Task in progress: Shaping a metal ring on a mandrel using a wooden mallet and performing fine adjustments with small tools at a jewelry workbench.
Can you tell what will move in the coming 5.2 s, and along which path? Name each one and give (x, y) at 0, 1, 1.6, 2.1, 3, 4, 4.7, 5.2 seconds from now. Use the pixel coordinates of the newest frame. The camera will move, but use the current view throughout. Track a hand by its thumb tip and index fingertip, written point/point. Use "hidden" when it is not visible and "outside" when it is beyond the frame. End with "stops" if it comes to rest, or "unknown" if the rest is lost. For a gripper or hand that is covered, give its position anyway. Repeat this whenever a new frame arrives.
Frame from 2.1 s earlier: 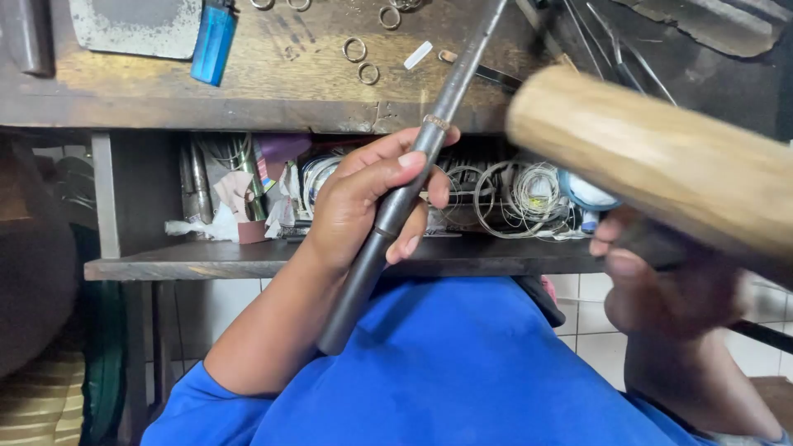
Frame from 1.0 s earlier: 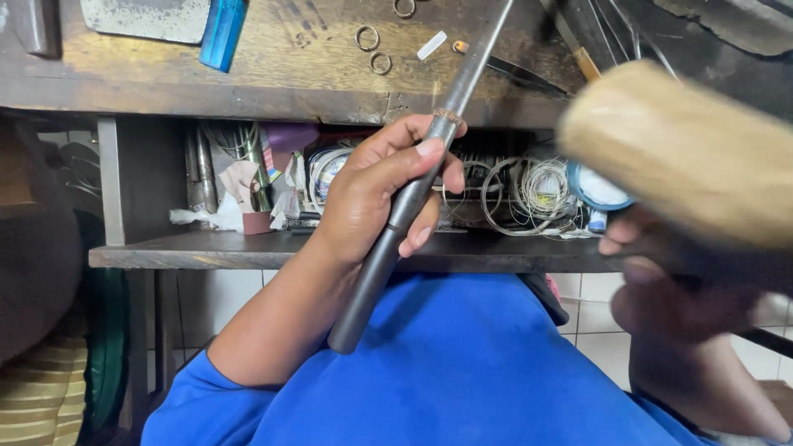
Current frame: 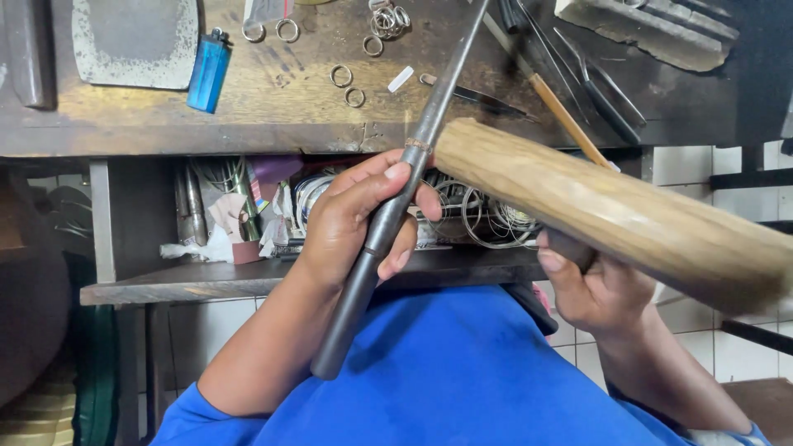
tapered steel ring mandrel: (404, 188) (402, 190) (403, 182) (412, 166) (398, 159) (400, 165) (400, 157) (396, 167)
wooden mallet: (607, 217) (584, 225) (605, 225) (646, 162) (595, 154) (647, 154) (611, 78) (597, 141)
left hand: (403, 169)/(431, 172) (401, 178)/(410, 183) (394, 168)/(436, 168) (398, 175)/(408, 177) (408, 170)/(395, 149) (412, 176)/(402, 154) stops
right hand: (549, 254)/(586, 212) (546, 265)/(551, 218) (556, 262)/(558, 226) (570, 257)/(585, 206) (593, 219)/(612, 191) (590, 252)/(597, 232) (623, 178)/(591, 124) (584, 215)/(600, 177)

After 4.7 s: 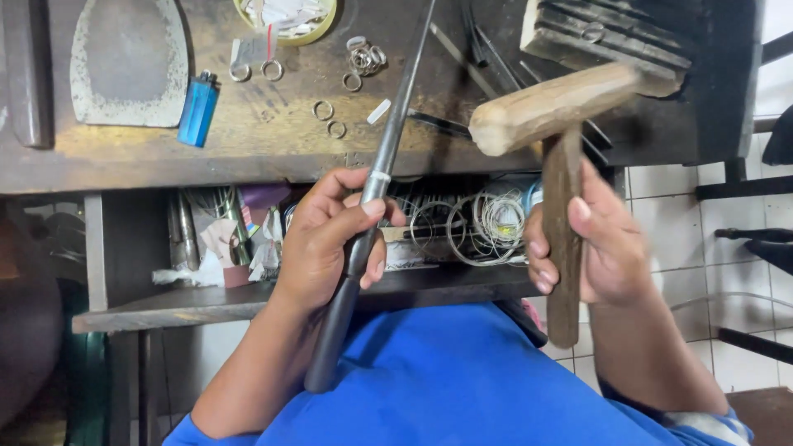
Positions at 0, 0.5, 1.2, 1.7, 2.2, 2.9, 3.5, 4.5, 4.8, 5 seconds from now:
tapered steel ring mandrel: (375, 188) (372, 197) (381, 210) (388, 218) (364, 186) (352, 167) (411, 164) (454, 222) (447, 209) (448, 193)
wooden mallet: (558, 118) (563, 169) (581, 215) (482, 305) (487, 214) (484, 70) (475, 74) stops
patterned metal ring: (379, 177) (380, 174) (387, 189) (385, 215) (367, 167) (349, 174) (394, 192) (566, 99) (490, 154) (426, 213)
left hand: (379, 205)/(370, 187) (377, 200)/(375, 188) (369, 208)/(407, 200) (393, 270)/(412, 218) (370, 229)/(377, 158) (347, 220)/(352, 158) (382, 236)/(389, 167) (405, 289)/(420, 225) (403, 274)/(415, 205) (402, 263)/(394, 175)
right hand: (578, 205)/(549, 155) (551, 237)/(565, 201) (533, 263)/(552, 239) (516, 294)/(514, 275) (506, 225)/(505, 206) (525, 122)/(523, 84) (423, 212)/(410, 205) (561, 112)/(558, 94) (523, 149)/(571, 83) (557, 148)/(578, 86)

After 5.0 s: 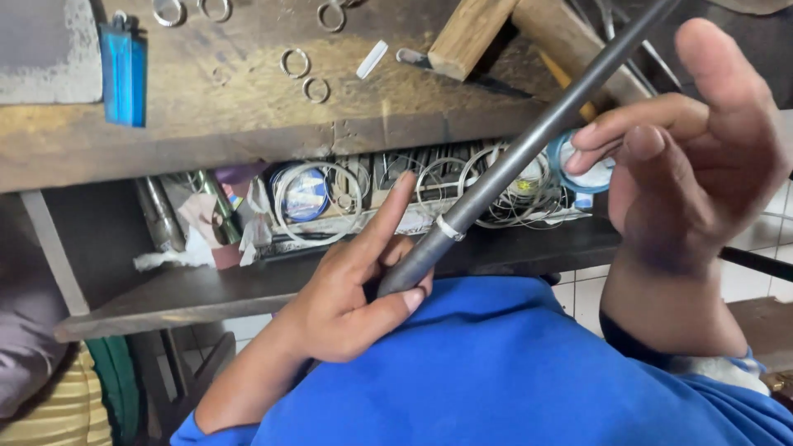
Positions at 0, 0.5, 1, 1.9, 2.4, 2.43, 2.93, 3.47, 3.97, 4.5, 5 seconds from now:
tapered steel ring mandrel: (477, 202) (444, 212) (333, 175) (344, 178) (355, 184) (351, 193) (354, 174) (348, 173) (347, 171) (337, 166) (347, 170)
wooden mallet: (502, 10) (502, 10) outside (658, 10) (570, 136) (553, 157) (680, 87) (678, 52) (644, 184) (568, 150) (607, 171)
patterned metal ring: (449, 228) (420, 239) (335, 166) (346, 161) (357, 164) (348, 165) (356, 157) (352, 156) (348, 152) (341, 138) (353, 145)
left hand: (420, 292)/(404, 179) (422, 278)/(406, 163) (338, 215)/(331, 171) (363, 211)/(347, 169) (378, 208)/(353, 175) (379, 206)/(354, 177) (380, 201)/(355, 167) (353, 232)/(339, 126) (372, 212)/(342, 151) (355, 228)/(333, 122) (353, 210)/(350, 142)
right hand: (638, 146)/(683, 43) (428, 247)/(420, 230) (583, 93)/(620, 41) (695, 184)/(641, 173) (598, 219)/(563, 202) (563, 212)/(553, 178) (667, 217)/(625, 199) (687, 204)/(647, 187) (593, 226)/(560, 199) (529, 205)/(556, 153) (612, 228)/(588, 210)

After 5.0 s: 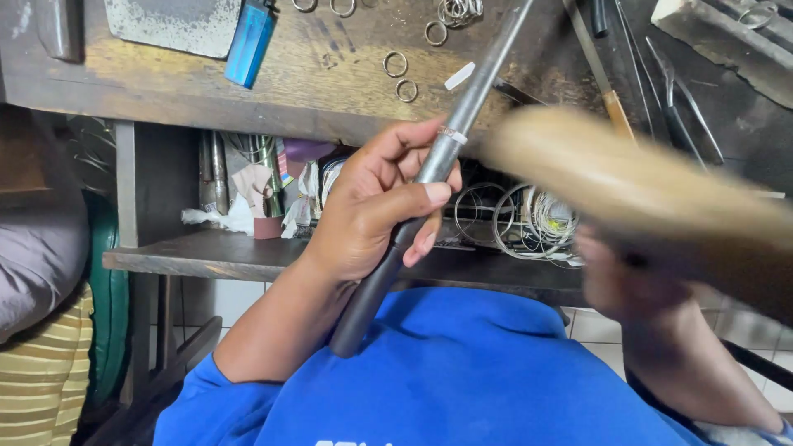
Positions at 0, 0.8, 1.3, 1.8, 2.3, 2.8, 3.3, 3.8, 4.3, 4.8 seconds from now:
tapered steel ring mandrel: (442, 154) (436, 154) (473, 191) (471, 193) (437, 160) (441, 154) (452, 159) (445, 155) (453, 158) (455, 157)
wooden mallet: (657, 211) (608, 215) (655, 52) (647, 43) (617, 187) (710, 169) (598, 206) (676, 175) (576, 206) (553, 203)
patterned metal ring: (454, 134) (443, 133) (481, 181) (484, 179) (448, 134) (450, 133) (456, 142) (456, 136) (457, 142) (459, 147)
left hand: (441, 188)/(448, 132) (450, 188)/(434, 138) (476, 235)/(475, 169) (460, 225)/(486, 176) (443, 187)/(441, 148) (453, 185)/(439, 141) (461, 194)/(447, 140) (449, 197)/(444, 132) (450, 203)/(455, 130) (451, 209)/(455, 139)
right hand: (650, 265)/(631, 243) (585, 239)/(622, 216) (541, 163)/(646, 77) (567, 159)/(640, 80) (593, 238)/(623, 226) (689, 256)/(678, 235) (599, 244)/(641, 219) (633, 238)/(655, 228) (606, 223)/(603, 202) (576, 245)/(605, 242)

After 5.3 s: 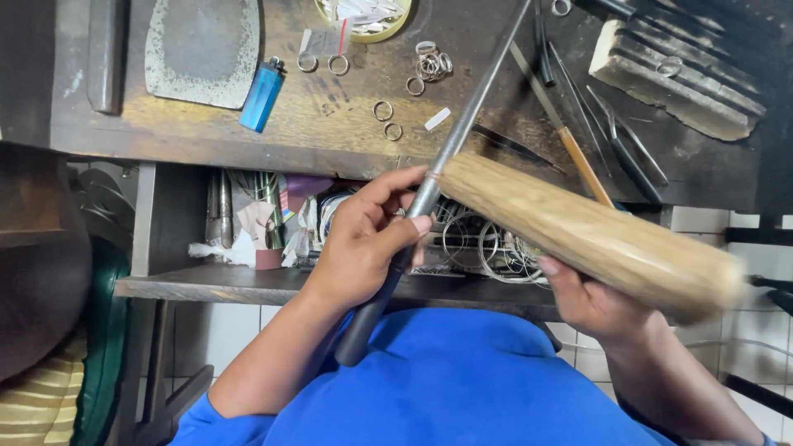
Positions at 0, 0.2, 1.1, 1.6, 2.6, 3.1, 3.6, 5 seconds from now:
tapered steel ring mandrel: (431, 185) (431, 189) (423, 194) stops
wooden mallet: (586, 235) (616, 233) (648, 199) (613, 231) (637, 180) (592, 232) (558, 225) (588, 225)
left hand: (427, 222)/(432, 171) (420, 217)/(438, 172) (415, 203)/(441, 188) (425, 208)/(452, 191) (417, 199)/(447, 183) (430, 204)/(423, 191) (417, 200)/(426, 195) (407, 179)/(435, 191)
right hand: (546, 265)/(551, 222) (559, 264)/(596, 230) (611, 263)/(616, 264) (612, 283)/(593, 249) (611, 253)/(601, 257) (564, 262)/(576, 241) (541, 264)/(549, 224) (547, 258)/(575, 219)

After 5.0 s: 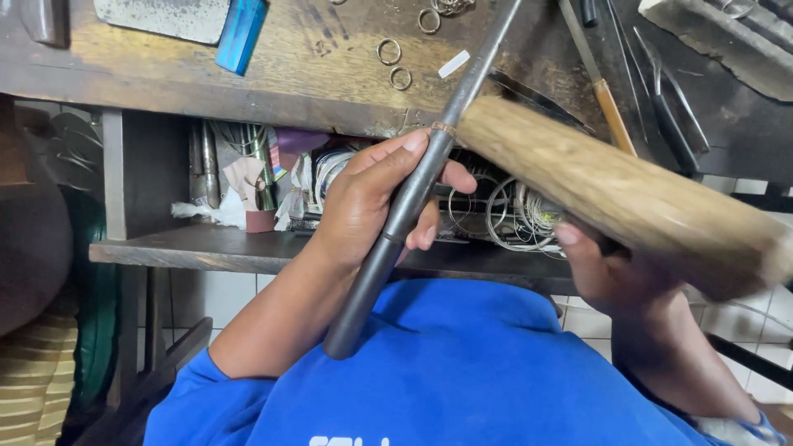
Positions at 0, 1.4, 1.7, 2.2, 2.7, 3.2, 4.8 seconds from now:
tapered steel ring mandrel: (432, 157) (432, 147) (432, 142) (430, 145) (433, 147) (341, 148) (214, 117)
wooden mallet: (619, 196) (666, 236) (578, 197) (550, 199) (705, 270) (674, 77) outside
patterned metal ring: (444, 129) (446, 116) (446, 111) (439, 117) (447, 117) (346, 128) (218, 167)
left hand: (419, 138)/(451, 153) (426, 149)/(446, 122) (440, 155)/(446, 110) (440, 166)/(438, 98) (429, 157)/(444, 103) (343, 186)/(336, 107) (233, 226)/(197, 144)
right hand: (568, 231)/(605, 189) (595, 250)/(592, 219) (577, 218)/(600, 179) (548, 219)/(570, 212) (629, 268)/(625, 248) (611, 245)/(640, 180) outside

